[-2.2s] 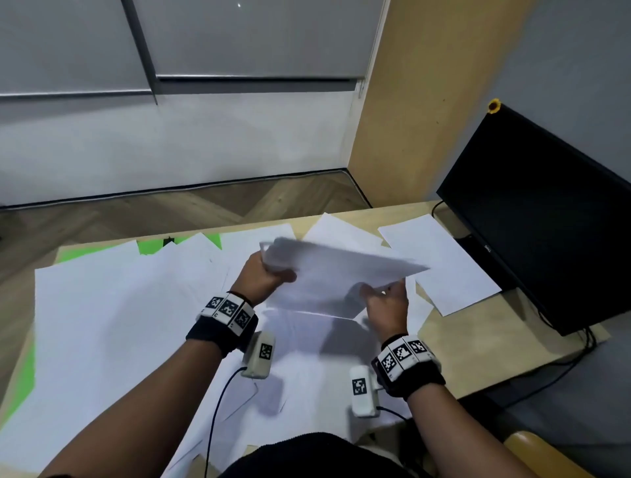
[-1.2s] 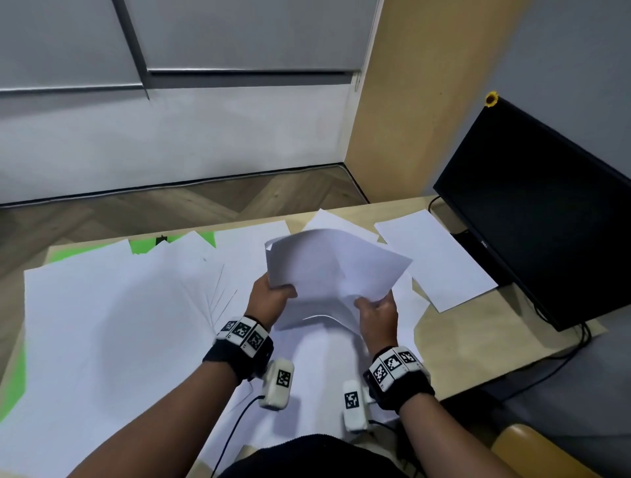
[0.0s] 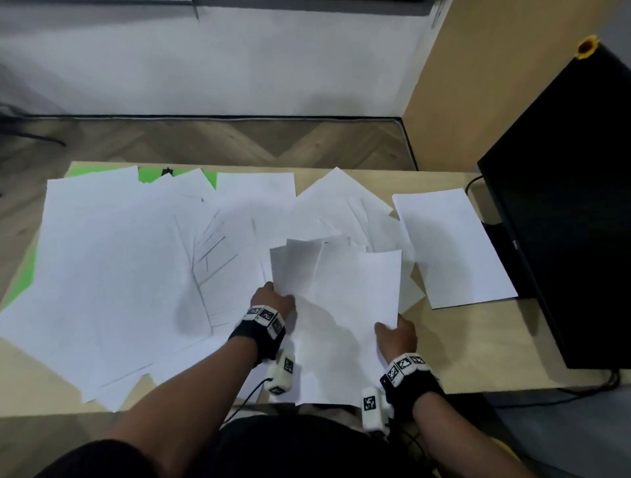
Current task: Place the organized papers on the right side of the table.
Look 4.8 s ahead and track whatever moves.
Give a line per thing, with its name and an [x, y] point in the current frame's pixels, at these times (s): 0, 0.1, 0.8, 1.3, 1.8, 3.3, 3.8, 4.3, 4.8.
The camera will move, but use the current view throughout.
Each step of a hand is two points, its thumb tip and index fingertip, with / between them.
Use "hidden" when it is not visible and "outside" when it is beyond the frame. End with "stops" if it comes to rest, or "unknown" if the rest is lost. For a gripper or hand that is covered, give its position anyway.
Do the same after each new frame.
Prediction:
stack of white paper: [340, 323] [342, 326] [321, 308] [319, 223] [317, 237] [303, 272] [237, 287] [230, 288] [228, 288]
left hand: [291, 297]/[279, 293] [283, 298]/[277, 297] [293, 278]/[295, 269] [268, 220]/[275, 205] [273, 231]/[275, 211] [266, 292]/[266, 286] [204, 305]/[207, 290] [129, 288]/[82, 295] [134, 282]/[124, 259]
right hand: [377, 325]/[375, 324] [376, 328]/[375, 324] [350, 319]/[366, 301] [352, 250]/[364, 238] [344, 253]/[375, 234] [325, 306]/[331, 284] [259, 315]/[258, 310] [255, 310]/[258, 300] [253, 311]/[257, 301]

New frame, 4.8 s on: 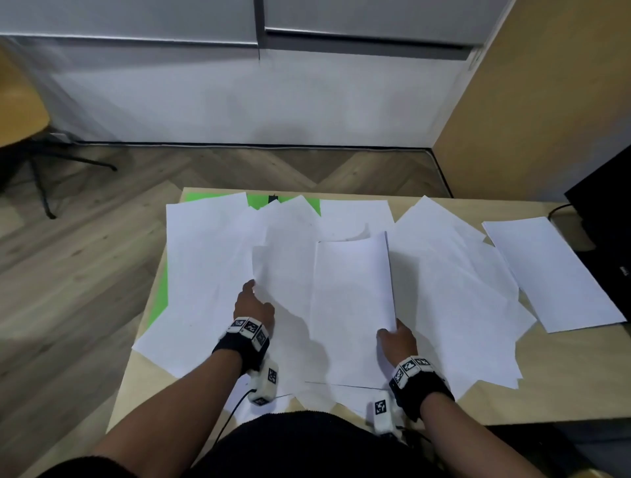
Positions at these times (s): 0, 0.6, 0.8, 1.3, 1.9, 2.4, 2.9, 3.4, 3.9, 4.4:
stack of white paper: [351, 310] [341, 317] [343, 315] [371, 283] [369, 257] [371, 258] [370, 265] [374, 267] [361, 283] [365, 330]
left hand: [266, 304]/[251, 281] [291, 306]/[292, 299] [299, 290]/[297, 301] [324, 285]/[330, 271] [329, 266]/[322, 245] [338, 264]/[335, 250] [329, 277]/[327, 261] [328, 195]/[318, 199] [289, 216]/[287, 217] [269, 296]/[227, 281]
right hand: [383, 334]/[380, 324] [369, 335]/[385, 324] [375, 344]/[378, 323] [379, 323]/[388, 309] [391, 278]/[418, 262] [393, 274]/[403, 262] [391, 289]/[405, 279] [388, 290]/[399, 284] [396, 304]/[411, 298] [395, 342]/[392, 342]

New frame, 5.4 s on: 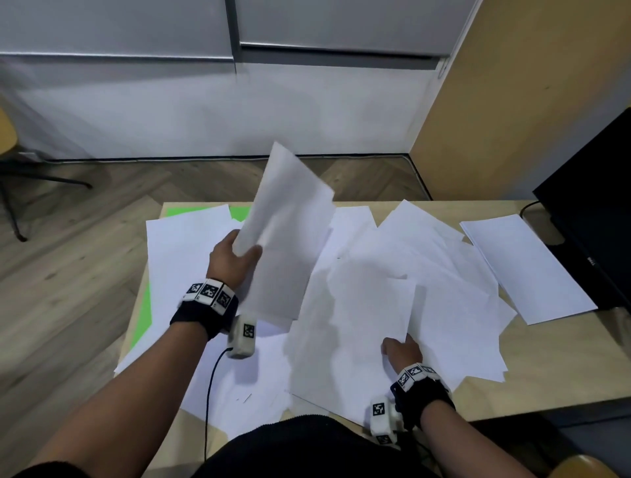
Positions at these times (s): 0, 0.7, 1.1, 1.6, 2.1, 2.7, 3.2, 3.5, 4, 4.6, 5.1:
stack of white paper: [355, 337] [353, 333] [372, 322] [457, 255] [476, 263] [458, 264] [443, 305] [447, 294] [509, 255] [522, 265] [523, 271]
left hand: [258, 247]/[254, 241] [318, 332]/[300, 302] [337, 308]/[323, 293] [420, 252]/[414, 228] [444, 252]/[443, 228] [435, 288]/[432, 277] [425, 313]/[421, 310] [428, 297]/[423, 288] [500, 260]/[490, 250] [500, 260]/[486, 251] [507, 267]/[485, 267]
right hand: [383, 347]/[384, 342] [379, 336]/[386, 335] [400, 353]/[402, 343] [491, 286]/[503, 273] [513, 277]/[520, 270] [491, 301]/[491, 294] [486, 328]/[479, 313] [493, 337]/[496, 344] [570, 300]/[570, 297] [584, 298]/[583, 292] [577, 306]/[586, 302]

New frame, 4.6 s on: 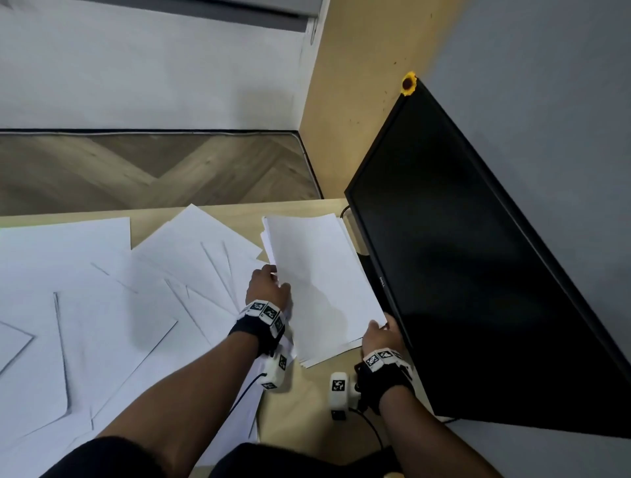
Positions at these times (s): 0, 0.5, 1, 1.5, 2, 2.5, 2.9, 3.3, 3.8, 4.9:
stack of white paper: [320, 286] [323, 292] [342, 325] [345, 329] stops
gathered bundle of white sheets: hidden hidden hidden hidden hidden hidden [23, 411] [70, 423] [69, 427] [89, 415]
left hand: [287, 285]/[278, 273] [296, 293]/[279, 291] [321, 351]/[304, 352] [212, 346]/[213, 338] [71, 399]/outside outside outside outside outside outside
right hand: [376, 323]/[380, 313] [369, 333]/[384, 323] [392, 372]/[403, 360] [384, 386]/[387, 403] [195, 385]/[203, 383] [155, 400]/[180, 378] [137, 409]/[182, 377] [123, 411]/[158, 401] [86, 437]/[164, 389] [130, 411]/[143, 394]

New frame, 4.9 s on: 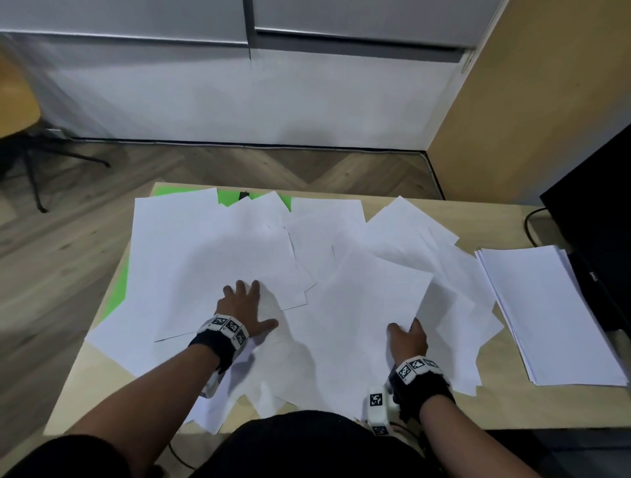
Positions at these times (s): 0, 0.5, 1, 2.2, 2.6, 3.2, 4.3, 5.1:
gathered bundle of white sheets: [360, 325] [334, 324] [341, 326] [356, 296] [354, 281] [368, 248] [368, 248] [357, 260]
left hand: [276, 321]/[255, 284] [281, 314]/[260, 279] [300, 292]/[298, 298] [318, 283]/[289, 275] [312, 269]/[314, 255] [318, 245]/[315, 224] [326, 256]/[322, 233] [314, 293]/[311, 274]
right hand: [392, 327]/[395, 320] [363, 324]/[363, 310] [366, 326]/[366, 316] [379, 322]/[386, 316] [378, 304]/[380, 297] [392, 268]/[416, 251] [395, 269]/[409, 252] [382, 304]/[383, 287]

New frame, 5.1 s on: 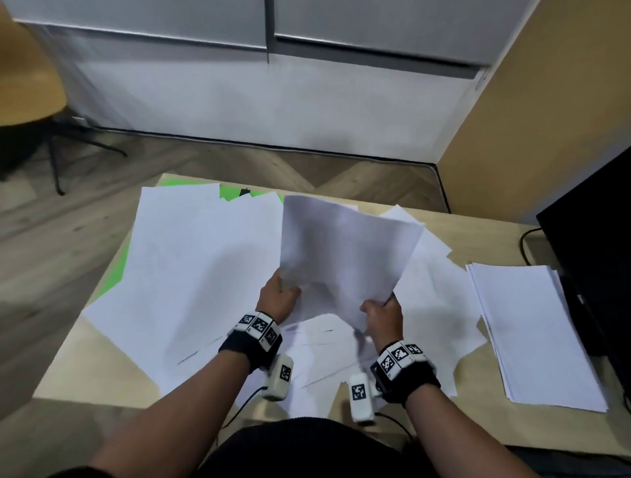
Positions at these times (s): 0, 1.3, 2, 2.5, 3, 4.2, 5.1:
gathered bundle of white sheets: [342, 261] [307, 329] [329, 344] [331, 343] stops
left hand: [298, 289]/[298, 271] [215, 283]/[192, 261] [238, 292]/[224, 263] [255, 292]/[246, 259] [251, 288]/[237, 270] [213, 271]/[215, 261] [255, 294]/[246, 273]
right hand: [363, 305]/[366, 290] [329, 344]/[336, 335] [358, 370]/[367, 364] stops

